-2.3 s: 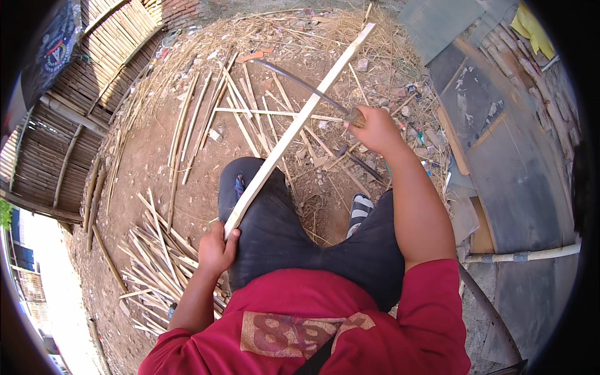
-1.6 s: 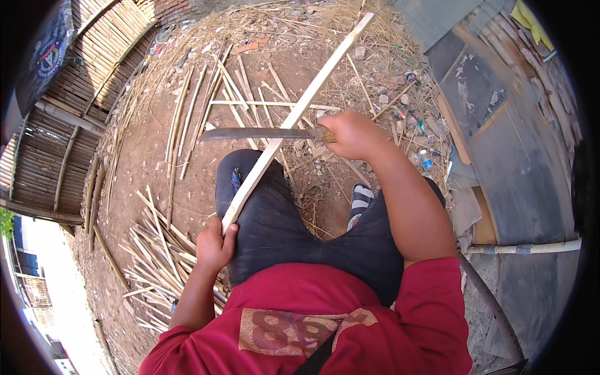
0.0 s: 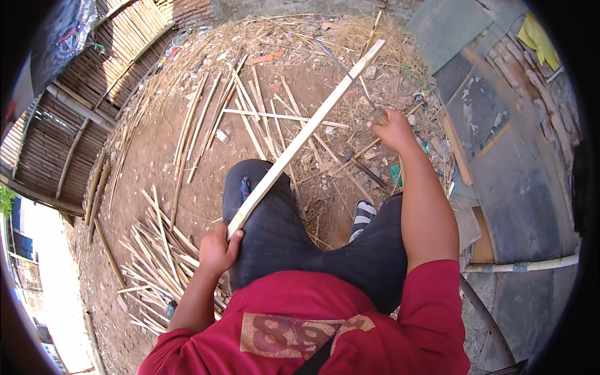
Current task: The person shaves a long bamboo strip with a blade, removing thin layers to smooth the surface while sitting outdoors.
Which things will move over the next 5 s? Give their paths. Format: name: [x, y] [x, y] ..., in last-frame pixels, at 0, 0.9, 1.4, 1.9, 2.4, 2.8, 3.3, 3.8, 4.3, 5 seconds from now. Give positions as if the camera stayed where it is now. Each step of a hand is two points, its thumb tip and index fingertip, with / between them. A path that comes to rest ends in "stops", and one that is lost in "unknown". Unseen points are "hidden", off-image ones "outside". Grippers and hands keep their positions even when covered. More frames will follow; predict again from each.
machete with wooden handle: [354, 81] [288, 145] [303, 118] [344, 88] [343, 91] [279, 156] [318, 101] [346, 87] [317, 105] [344, 88]
right hand: [369, 125]/[378, 113] [342, 160]/[337, 144] [347, 146]/[345, 132] [363, 127]/[369, 114] [359, 128]/[365, 117] [332, 162]/[331, 149] [350, 138]/[356, 124] [363, 127]/[372, 119] [350, 139]/[351, 130] [362, 128]/[368, 115]

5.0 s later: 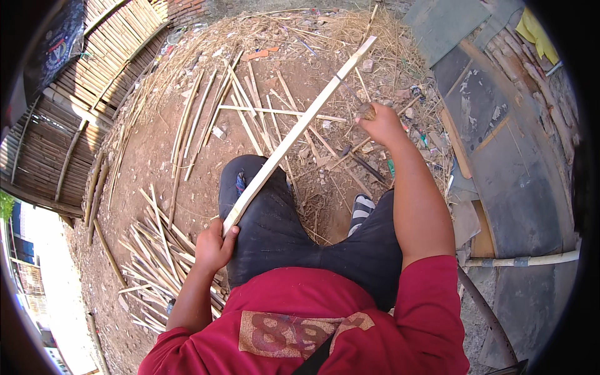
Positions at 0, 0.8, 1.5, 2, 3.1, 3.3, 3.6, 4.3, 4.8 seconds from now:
machete with wooden handle: [339, 81] [331, 84] [312, 97] [347, 77] [326, 84] [330, 83] [270, 158] [311, 99] [273, 164]
right hand: [358, 120]/[364, 107] [354, 124]/[361, 111] [345, 134]/[350, 123] [360, 118]/[372, 104] [351, 124]/[355, 113] [350, 124]/[358, 110] [324, 158]/[325, 147] [342, 135]/[345, 123] [325, 160]/[325, 149]

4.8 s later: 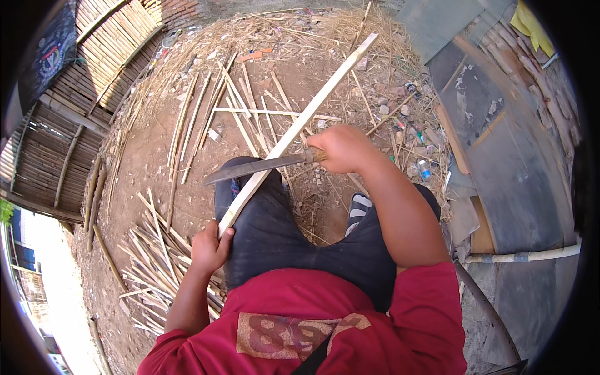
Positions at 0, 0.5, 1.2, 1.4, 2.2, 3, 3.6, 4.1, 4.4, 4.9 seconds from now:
long pale bamboo strip: [294, 129] [295, 126] [300, 127] [292, 126] [297, 114] [263, 114] [292, 144] [311, 142] [311, 141] [311, 147]
machete with wooden handle: [269, 164] [270, 145] [264, 163] [329, 73] [264, 164] [259, 95] [351, 106] [378, 92] [377, 88] [370, 91]
left hand: [232, 229]/[217, 235] [235, 228]/[219, 234] [230, 234]/[216, 239] [228, 239]/[217, 244] [224, 235]/[211, 238] [211, 238]/[200, 242] [226, 232]/[207, 228] [290, 307]/[294, 300] [267, 251]/[268, 248] [272, 302]/[275, 293]
right hand: [321, 160]/[321, 149] [319, 158]/[319, 144] [320, 159]/[317, 145] [356, 112]/[363, 104] [323, 155]/[325, 146] [300, 122]/[305, 105] [320, 123]/[323, 120] [340, 122]/[348, 120] [338, 124]/[346, 119] [336, 127]/[343, 124]

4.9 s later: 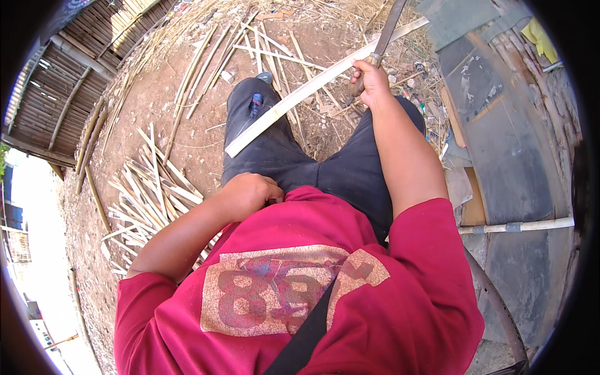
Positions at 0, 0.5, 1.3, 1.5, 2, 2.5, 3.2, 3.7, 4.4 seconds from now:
long pale bamboo strip: [328, 75] [328, 74] [327, 75] [331, 75] [328, 47] [312, 71] [296, 61] [309, 61] [300, 56]
machete with wooden handle: [384, 37] [384, 38] [385, 35] [389, 35] [362, 14] [305, 64] [283, 72] [284, 86] [331, 25]
left hand: [274, 211]/[278, 202] [283, 205]/[285, 197] [286, 203]/[290, 192] [280, 191]/[281, 172] [254, 133]/[238, 130] [246, 137]/[230, 146] [237, 138]/[220, 150] stops
right hand: [352, 61]/[358, 61] [351, 59]/[356, 59] [351, 61]/[357, 60] [354, 60]/[361, 60] [344, 44]/[348, 46] [349, 77]/[350, 67] [329, 79]/[328, 75] [332, 84]/[334, 79] [353, 55]/[356, 53]

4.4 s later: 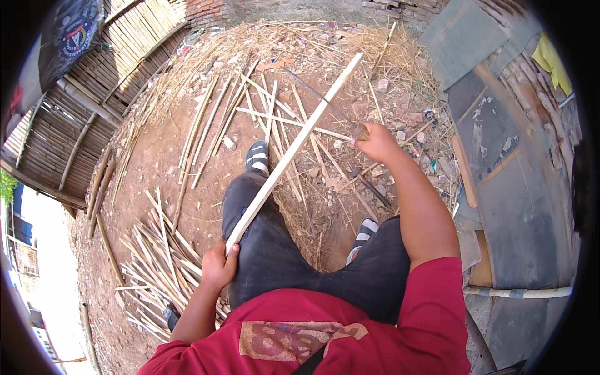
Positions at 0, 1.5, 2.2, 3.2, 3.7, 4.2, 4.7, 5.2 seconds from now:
long pale bamboo strip: [295, 145] [296, 145] [294, 144] [306, 155] stops
machete with wooden handle: [328, 101] [344, 96] [333, 107] [354, 96] [331, 117] [296, 156] [283, 186] [289, 173]
right hand: [354, 140]/[358, 135] [364, 141]/[369, 136] [359, 142]/[363, 127] [364, 138]/[368, 127] [357, 148]/[359, 136] [342, 168]/[344, 158] [334, 179]/[335, 165] [341, 168]/[341, 159]

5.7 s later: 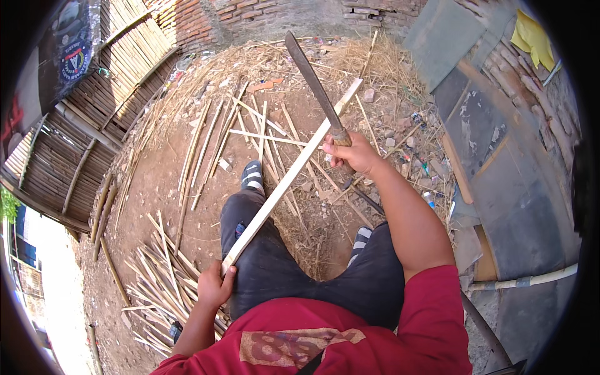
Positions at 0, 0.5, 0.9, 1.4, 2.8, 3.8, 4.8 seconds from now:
long pale bamboo strip: [295, 169] [287, 177] [289, 176] [283, 182] [292, 182] [281, 169] [279, 169]
machete with wooden handle: [324, 101] [331, 103] [330, 105] [327, 104] [281, 192] [292, 158] [302, 134]
left hand: [234, 268]/[222, 272] [229, 291]/[206, 246] [256, 353]/[252, 282] outside/[331, 280] [239, 276]/[226, 276] [235, 274]/[230, 271] [231, 280]/[228, 277]
right hand: [323, 147]/[328, 146] [316, 137]/[321, 138] [316, 139]/[321, 141] [316, 139]/[320, 140] [326, 194]/[329, 181] [336, 175]/[336, 170] [340, 159]/[342, 152]

